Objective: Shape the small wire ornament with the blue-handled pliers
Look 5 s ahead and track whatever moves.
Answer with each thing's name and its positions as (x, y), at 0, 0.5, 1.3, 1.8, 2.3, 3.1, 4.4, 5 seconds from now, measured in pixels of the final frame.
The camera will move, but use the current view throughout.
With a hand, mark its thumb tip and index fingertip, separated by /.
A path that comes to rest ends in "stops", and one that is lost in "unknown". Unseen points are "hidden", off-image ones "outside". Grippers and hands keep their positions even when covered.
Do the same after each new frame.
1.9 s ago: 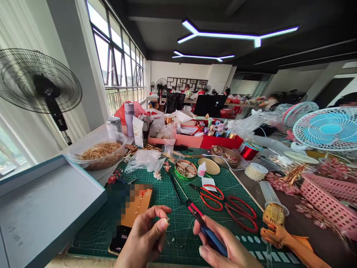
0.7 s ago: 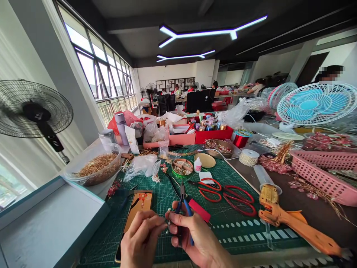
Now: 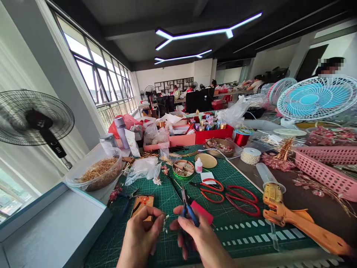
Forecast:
blue-handled pliers: (187, 208) (187, 223) (187, 225) (187, 227) (189, 225) (200, 230) (207, 226) (211, 206)
small wire ornament with white beads: (166, 223) (163, 219) (166, 221) (164, 223) (165, 219) (170, 231) (177, 225) (181, 207)
left hand: (165, 213)/(162, 220) (163, 204)/(162, 212) (164, 205)/(162, 213) (163, 206)/(162, 210) (168, 207)/(169, 212) (172, 214)/(173, 229) (175, 212)/(186, 229) (166, 198)/(189, 205)
right hand: (178, 216)/(176, 210) (200, 234)/(181, 204) (199, 236)/(182, 208) (198, 235)/(179, 214) (199, 235)/(179, 213) (210, 229)/(189, 210) (212, 214)/(194, 204) (207, 203)/(196, 191)

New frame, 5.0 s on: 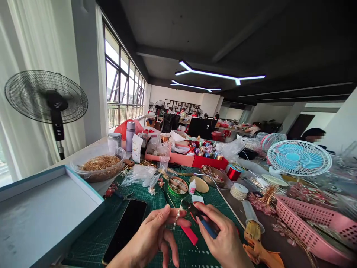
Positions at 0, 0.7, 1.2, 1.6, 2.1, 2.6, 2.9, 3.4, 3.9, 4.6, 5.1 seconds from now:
blue-handled pliers: (202, 221) (209, 220) (208, 229) (205, 231) (200, 236) (202, 237) (204, 241) (208, 245) (204, 251) (199, 251) hidden
small wire ornament with white beads: (178, 216) (183, 208) (182, 213) (179, 215) (174, 224) (172, 228) (174, 231) (172, 245) (172, 250) (173, 239) (173, 239)
left hand: (168, 204)/(185, 215) (170, 202)/(189, 206) (137, 222)/(140, 221) (169, 217)/(169, 209) (173, 212)/(171, 199) (181, 211)/(165, 189) (183, 216)/(166, 190) (183, 230)/(174, 196) (182, 231)/(175, 206) (151, 187)/(151, 190) (167, 184)/(162, 184)
right hand: (200, 219)/(192, 205) (203, 218)/(197, 205) (204, 226)/(195, 211) (205, 230)/(195, 213) (209, 239)/(196, 216) (206, 235)/(197, 213) (212, 242)/(198, 215) (221, 244)/(199, 220) (219, 252)/(198, 227) (203, 244)/(193, 229) unknown

